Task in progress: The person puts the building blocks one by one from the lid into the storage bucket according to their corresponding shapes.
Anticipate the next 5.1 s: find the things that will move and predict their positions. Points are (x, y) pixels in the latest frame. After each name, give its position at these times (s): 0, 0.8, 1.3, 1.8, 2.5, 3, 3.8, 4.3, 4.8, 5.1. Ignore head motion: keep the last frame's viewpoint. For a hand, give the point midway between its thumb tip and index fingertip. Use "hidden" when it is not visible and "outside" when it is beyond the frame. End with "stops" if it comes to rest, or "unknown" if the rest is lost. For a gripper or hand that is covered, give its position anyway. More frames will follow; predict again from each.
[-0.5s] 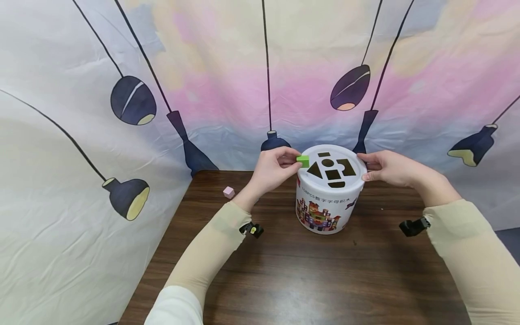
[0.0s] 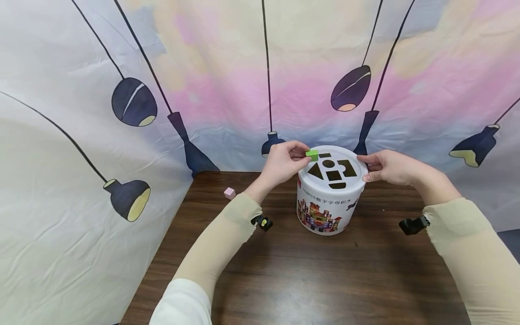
green rectangular block: (312, 155) (321, 150) (325, 152) (328, 152) hidden hidden hidden hidden hidden hidden
left hand: (305, 156) (314, 149) (318, 151) (320, 152) (321, 153) (324, 153) (251, 185) (230, 206) (231, 211) (231, 210)

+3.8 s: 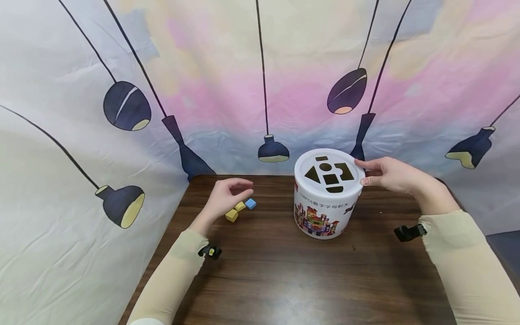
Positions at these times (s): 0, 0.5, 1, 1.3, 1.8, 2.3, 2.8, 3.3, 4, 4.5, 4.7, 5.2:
yellow cube block: (232, 216) (232, 216) (231, 215) (231, 215) (231, 215) (231, 216) (231, 216) (231, 213) (240, 203) (263, 194) (272, 190) (299, 180)
left hand: (247, 189) (226, 210) (227, 214) (227, 214) (227, 215) (226, 216) (227, 215) (227, 212) (237, 203) (259, 194) (268, 190) (296, 179)

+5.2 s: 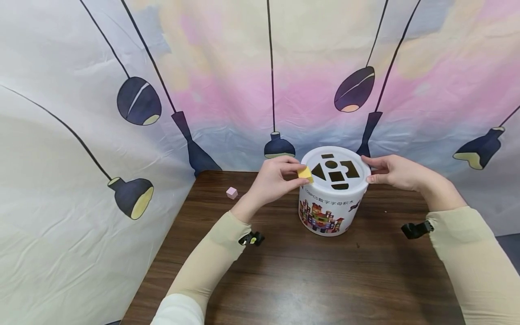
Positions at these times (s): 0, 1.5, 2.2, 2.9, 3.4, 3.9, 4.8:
yellow cube block: (306, 175) (338, 171) (337, 172) hidden hidden hidden hidden
left hand: (302, 176) (335, 170) (335, 172) (331, 171) (297, 169) (244, 180) (227, 189)

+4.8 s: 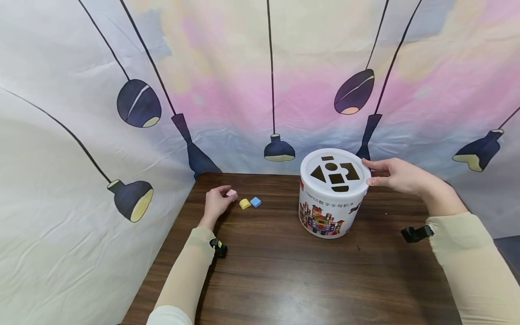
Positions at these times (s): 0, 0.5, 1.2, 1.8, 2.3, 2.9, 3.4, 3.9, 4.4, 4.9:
pink cube block: (232, 194) (232, 194) (230, 194) (243, 183) (266, 177) (290, 174) (313, 170) (330, 170) (336, 170) (339, 173)
left hand: (226, 191) (226, 192) (224, 190) (237, 180) (259, 175) (283, 171) (309, 170) (326, 169) (332, 169) (336, 173)

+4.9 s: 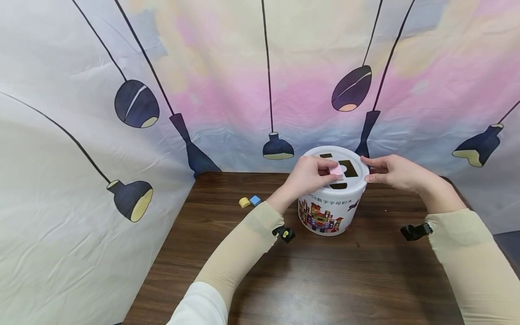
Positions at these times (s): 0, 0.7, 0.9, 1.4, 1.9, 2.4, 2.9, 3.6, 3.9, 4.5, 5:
left hand: (334, 171) (332, 172) (331, 172) (305, 167) (266, 171) (247, 192) (239, 200) stops

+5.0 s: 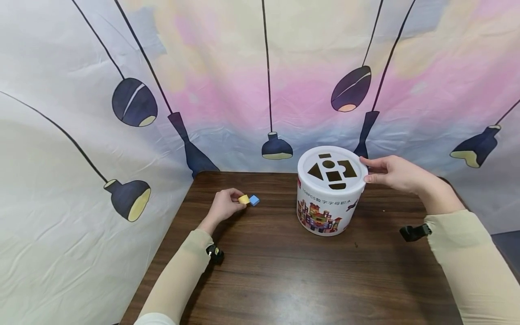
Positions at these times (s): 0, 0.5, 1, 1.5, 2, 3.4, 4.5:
yellow half-round block: (244, 200) (251, 193) (265, 187) (291, 175) (321, 173) (339, 183) hidden
left hand: (238, 201) (246, 192) (261, 189) (289, 175) (319, 172) (335, 182) (305, 174)

